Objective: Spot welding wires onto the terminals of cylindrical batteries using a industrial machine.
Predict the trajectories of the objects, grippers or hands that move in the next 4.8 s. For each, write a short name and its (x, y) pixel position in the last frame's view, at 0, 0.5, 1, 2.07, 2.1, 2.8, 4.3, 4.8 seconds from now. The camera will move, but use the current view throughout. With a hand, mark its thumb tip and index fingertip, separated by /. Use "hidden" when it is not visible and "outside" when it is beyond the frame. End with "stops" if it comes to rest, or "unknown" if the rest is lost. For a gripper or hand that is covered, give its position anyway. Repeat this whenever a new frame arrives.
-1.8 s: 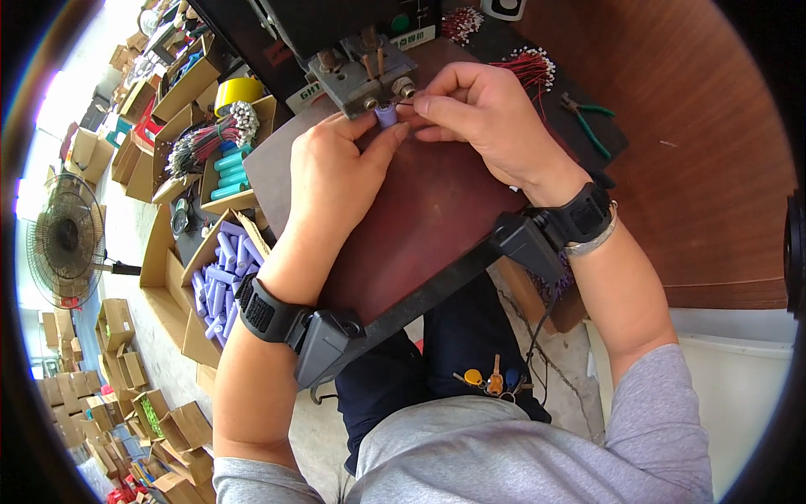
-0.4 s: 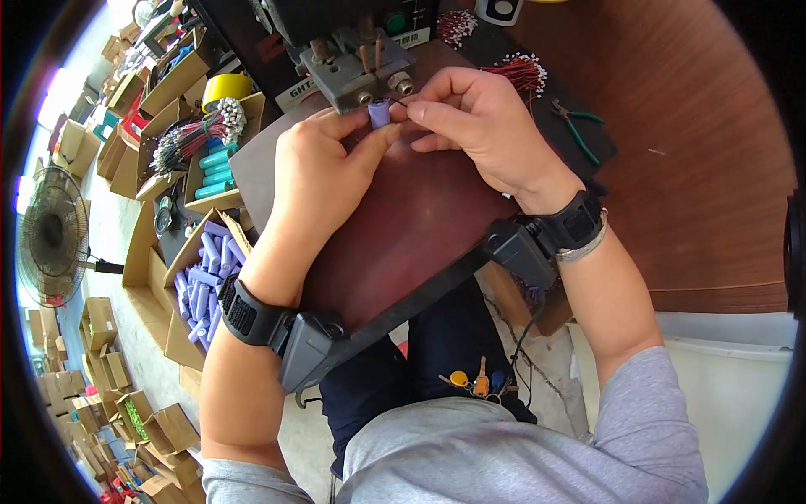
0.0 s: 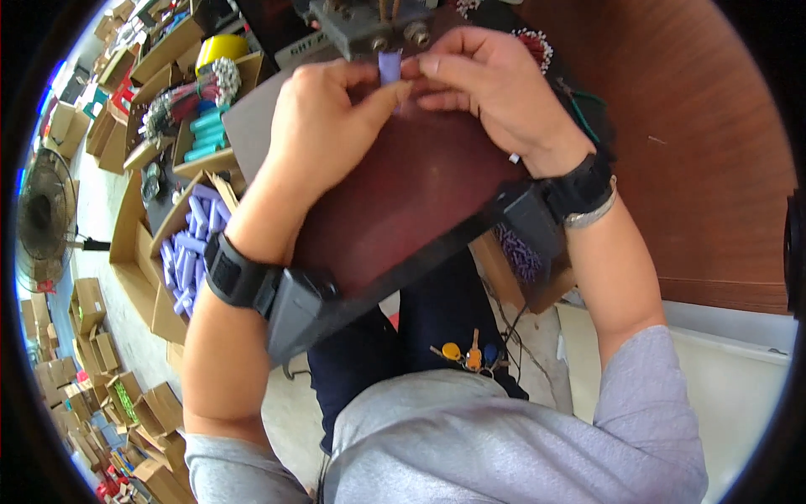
purple cylindrical battery: (389, 68) (397, 68) (395, 70) (391, 77) (390, 77) (330, 188) (386, 72) (387, 77)
red and black wire with white connector: (416, 62) (423, 58) (420, 60) (416, 72) (415, 73) (428, 219) (481, 123) (449, 82)
left hand: (407, 93)/(383, 84) (407, 91)/(387, 80) (408, 88)/(385, 76) (407, 98)/(385, 86) (406, 98)/(384, 88) (346, 212)/(329, 162) (402, 87)/(386, 83) (406, 91)/(385, 88)
right hand: (432, 59)/(425, 64) (438, 58)/(429, 62) (433, 61)/(427, 66) (428, 78)/(423, 79) (427, 79)/(423, 78) (430, 225)/(429, 178) (405, 60)/(410, 68) (451, 63)/(444, 65)

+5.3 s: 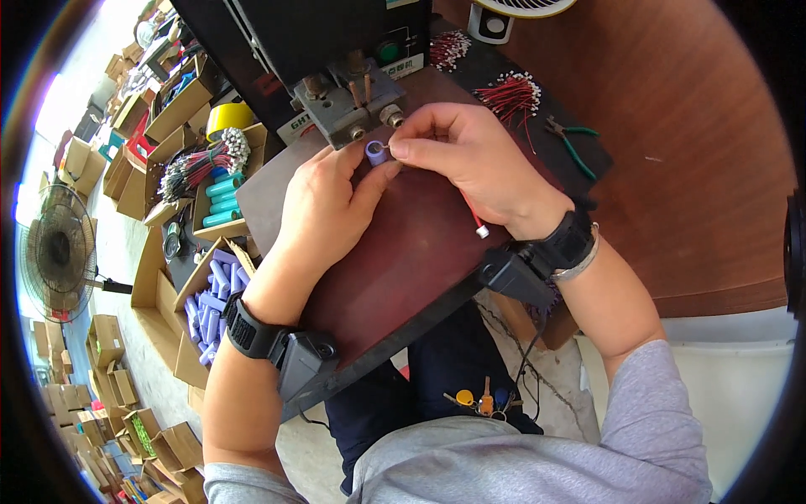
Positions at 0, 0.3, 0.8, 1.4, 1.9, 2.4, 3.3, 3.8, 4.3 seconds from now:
red and black wire with white connector: (465, 198) (474, 207) (470, 202) (469, 203) (465, 204) (400, 143) (465, 195) stops
left hand: (390, 168)/(375, 154) (387, 170)/(372, 157) (389, 165)/(372, 163) (391, 168)/(376, 166) (391, 170)/(368, 169) (385, 173)/(373, 151) (375, 175)/(364, 157) (374, 173)/(365, 149) (376, 173)/(361, 155)
right hand: (398, 147)/(392, 144) (393, 148)/(392, 147) (391, 137)/(391, 141) (396, 140)/(394, 141) (393, 142)/(391, 144) (400, 131)/(394, 124) (397, 139)/(396, 137) stops

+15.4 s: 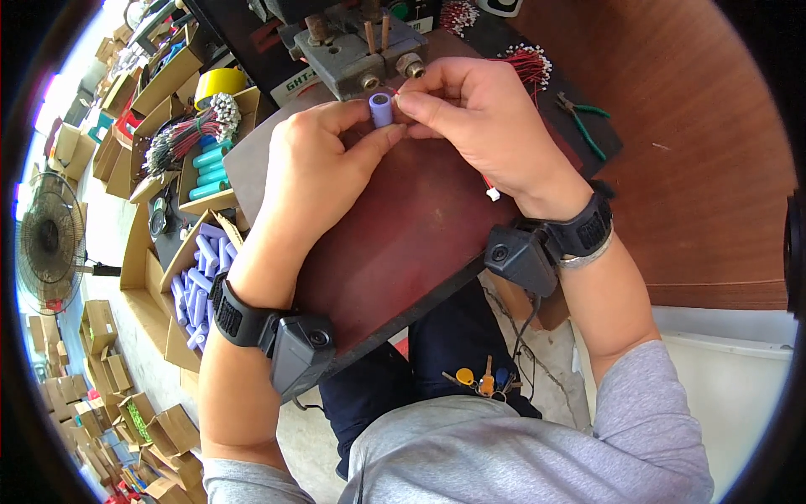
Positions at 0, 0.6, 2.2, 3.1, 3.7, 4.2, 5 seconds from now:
purple cylindrical battery: (382, 111) (353, 116) (382, 111) (381, 106) (383, 114) (383, 109) (381, 108)
red and black wire with white connector: (482, 175) (421, 167) (489, 172) (488, 171) (493, 176) stops
left hand: (395, 137)/(378, 118) (365, 132)/(348, 123) (392, 139)/(377, 115) (393, 131)/(377, 111) (396, 139)/(385, 117) (394, 135)/(377, 117) (391, 141)/(370, 126)
right hand: (407, 99)/(404, 102) (379, 112)/(380, 115) (406, 101)/(405, 100) stops

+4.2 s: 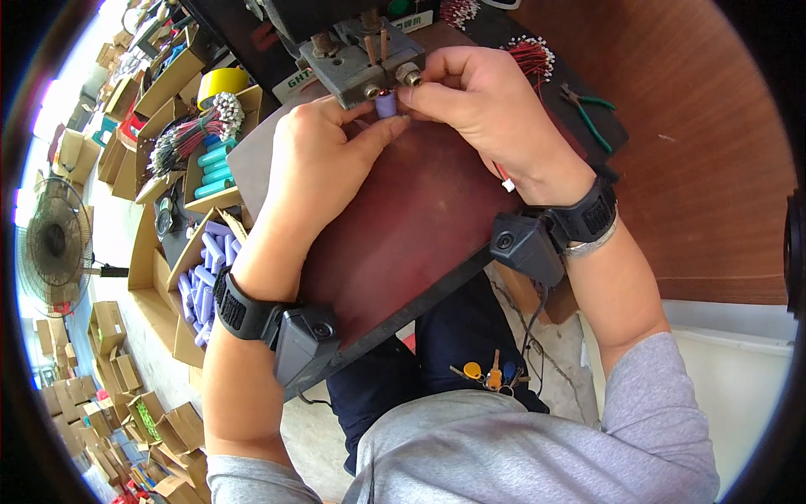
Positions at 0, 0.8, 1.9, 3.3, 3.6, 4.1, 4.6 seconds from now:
purple cylindrical battery: (385, 105) (383, 103) (470, 364) hidden hidden hidden hidden
red and black wire with white connector: (496, 166) (498, 167) (528, 364) hidden hidden hidden hidden
red and black wire with white connector: hidden hidden hidden (531, 94) (533, 84) (618, 111) (548, 280)
left hand: (397, 130)/(380, 113) (394, 135)/(372, 122) (469, 375)/(472, 352) (469, 355)/(463, 346) (462, 346)/(457, 337) (482, 360)/(479, 348) (411, 381)/(396, 317)
right hand: (405, 93)/(403, 92) (405, 97)/(403, 97) (541, 362)/(545, 351) (550, 94)/(540, 89) (555, 92)/(548, 89) (665, 123)/(665, 122) (659, 275)/(673, 283)

